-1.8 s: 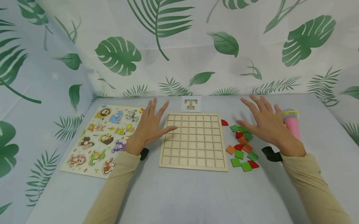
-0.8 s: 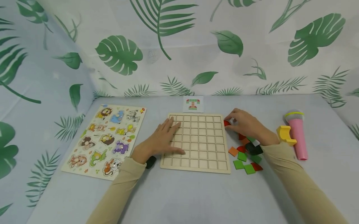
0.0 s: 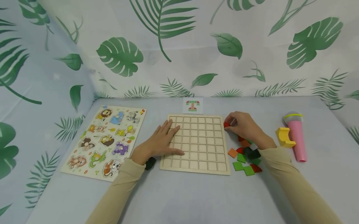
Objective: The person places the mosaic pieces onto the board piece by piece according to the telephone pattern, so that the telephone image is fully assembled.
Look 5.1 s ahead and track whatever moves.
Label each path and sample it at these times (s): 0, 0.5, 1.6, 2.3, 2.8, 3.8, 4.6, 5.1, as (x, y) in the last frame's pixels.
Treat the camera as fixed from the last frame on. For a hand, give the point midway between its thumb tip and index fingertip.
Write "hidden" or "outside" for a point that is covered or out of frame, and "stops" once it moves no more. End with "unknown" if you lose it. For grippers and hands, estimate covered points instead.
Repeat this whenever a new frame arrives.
red quarter-circle mosaic piece: (227, 125) (227, 125) (214, 123) (209, 125) stops
right hand: (231, 126) (231, 127) (218, 124) (214, 124) (214, 124) (214, 126) (247, 131) (255, 143)

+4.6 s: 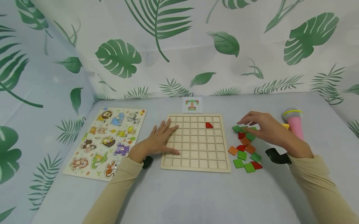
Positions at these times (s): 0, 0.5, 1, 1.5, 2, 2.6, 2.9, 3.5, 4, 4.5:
green square mosaic piece: (251, 136) (250, 137) (249, 136) (250, 136) (246, 133) (217, 118) (205, 118) (201, 125) stops
right hand: (246, 129) (254, 140) (253, 138) (253, 139) (251, 135) (221, 119) (211, 117) (206, 123) stops

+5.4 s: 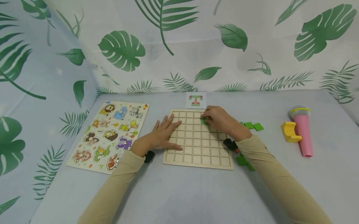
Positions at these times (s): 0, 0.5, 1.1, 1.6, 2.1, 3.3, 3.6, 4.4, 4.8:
green square mosaic piece: (242, 124) hidden hidden (240, 125) (240, 124) (241, 125) (241, 126) (205, 115) (199, 118)
right hand: (209, 120) (211, 119) (237, 124) (246, 127) (244, 126) (245, 126) (245, 126) (212, 115) (205, 118)

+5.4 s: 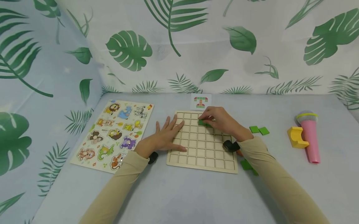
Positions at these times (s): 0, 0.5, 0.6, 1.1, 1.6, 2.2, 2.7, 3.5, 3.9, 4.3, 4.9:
green square mosaic piece: (265, 160) (265, 160) (265, 160) (265, 160) (265, 160) (265, 160) (265, 160) (264, 159) (264, 159) (264, 158) (242, 137)
right hand: (207, 121) (207, 121) (207, 121) (207, 121) (207, 123) (224, 124) (249, 145) (266, 164) (267, 163) (266, 161) (246, 139)

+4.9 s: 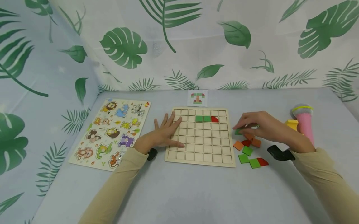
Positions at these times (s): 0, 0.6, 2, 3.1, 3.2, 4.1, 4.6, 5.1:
green square mosaic piece: (239, 132) (201, 112) (191, 118) stops
red quarter-circle mosaic piece: (263, 162) (263, 162) (263, 162) (263, 162) (263, 162) (262, 162) (265, 162) (228, 132)
right hand: (242, 134) (207, 111) (196, 117) (229, 133) (236, 141) (264, 164) (268, 163) (232, 134)

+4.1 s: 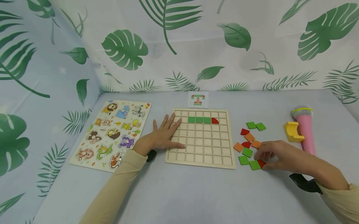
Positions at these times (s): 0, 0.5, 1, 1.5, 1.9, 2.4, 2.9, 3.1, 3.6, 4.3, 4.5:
red quarter-circle mosaic piece: (262, 164) (265, 164) (228, 133) (192, 118) (185, 118) stops
right hand: (264, 166) (268, 165) (232, 135) (198, 118) (191, 117) (189, 118) (188, 119) (188, 119) (189, 120) (246, 120) (255, 124)

